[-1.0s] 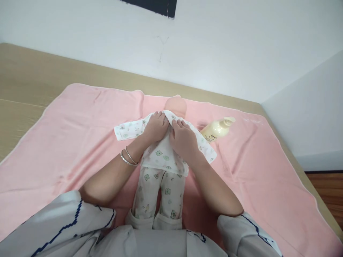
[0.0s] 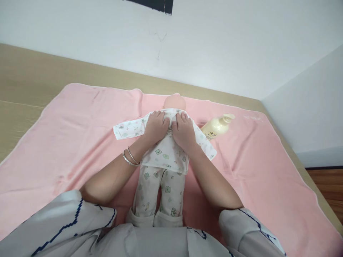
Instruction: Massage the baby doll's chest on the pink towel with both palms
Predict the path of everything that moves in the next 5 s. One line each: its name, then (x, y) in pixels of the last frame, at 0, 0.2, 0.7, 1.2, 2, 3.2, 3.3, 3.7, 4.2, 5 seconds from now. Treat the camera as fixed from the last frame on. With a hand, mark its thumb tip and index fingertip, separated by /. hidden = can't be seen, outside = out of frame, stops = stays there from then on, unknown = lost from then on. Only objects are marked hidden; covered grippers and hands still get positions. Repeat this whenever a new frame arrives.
right hand: (175, 121)/(176, 114) (174, 121)/(177, 113) (175, 121)/(177, 113) (175, 121)/(177, 112) (174, 122)/(175, 114) (175, 122)/(179, 111) (175, 121)/(178, 111) (175, 121)/(177, 113) (175, 121)/(178, 110) (176, 123)/(170, 118)

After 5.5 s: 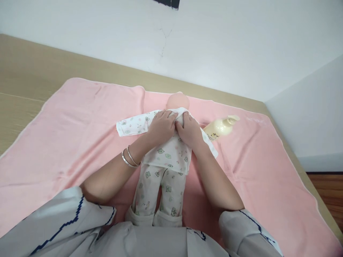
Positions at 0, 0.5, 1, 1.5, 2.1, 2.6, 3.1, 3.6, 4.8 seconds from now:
left hand: (172, 121)/(177, 114) (171, 120)/(171, 111) (173, 121)/(176, 113) (169, 120)/(170, 112) (165, 110)/(170, 110) (165, 108)/(170, 110) (163, 106)/(166, 113) (170, 114)/(172, 120) (222, 93)/(235, 105)
right hand: (177, 121)/(181, 112) (178, 122)/(179, 112) (178, 121)/(181, 113) (176, 123)/(177, 111) (170, 125)/(172, 111) (170, 126)/(169, 114) (171, 125)/(170, 111) (178, 122)/(174, 110) (239, 103)/(238, 93)

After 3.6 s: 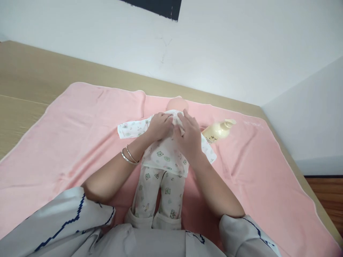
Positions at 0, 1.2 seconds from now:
left hand: (170, 117)/(171, 123) (218, 98)/(231, 109)
right hand: (177, 125)/(173, 114) (235, 107)/(234, 99)

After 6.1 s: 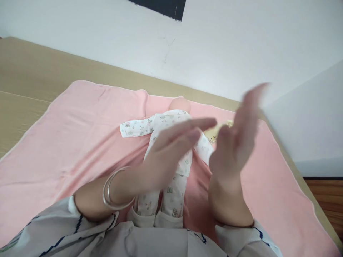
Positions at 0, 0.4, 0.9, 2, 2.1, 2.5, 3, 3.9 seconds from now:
left hand: (197, 121)/(216, 119) (166, 115)/(170, 119) (168, 114)/(170, 119) unknown

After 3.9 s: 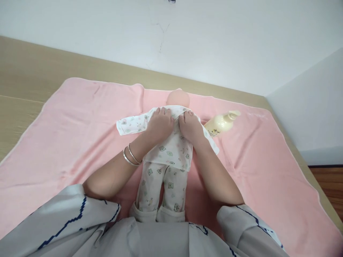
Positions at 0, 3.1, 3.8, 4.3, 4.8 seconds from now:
left hand: (171, 117)/(171, 114) (167, 111)/(169, 114) (172, 118)/(177, 121) (170, 114)/(171, 117) (168, 113)/(170, 117)
right hand: (182, 116)/(182, 113) (209, 106)/(198, 84) (177, 117)/(184, 107) (177, 118)/(177, 117) (173, 125)/(174, 113)

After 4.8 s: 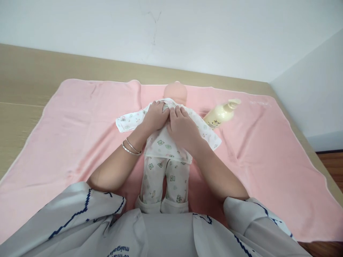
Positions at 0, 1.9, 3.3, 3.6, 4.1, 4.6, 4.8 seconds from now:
left hand: (165, 107)/(168, 112) (171, 115)/(172, 117) (168, 109)/(169, 118) (166, 109)/(167, 111) (169, 110)/(171, 115) (172, 115)/(175, 117) (168, 113)/(171, 117)
right hand: (171, 118)/(172, 107) (178, 110)/(178, 104) (175, 114)/(180, 104) (175, 118)/(175, 112) (176, 110)/(179, 107) (178, 108)/(180, 105) (174, 112)/(177, 105)

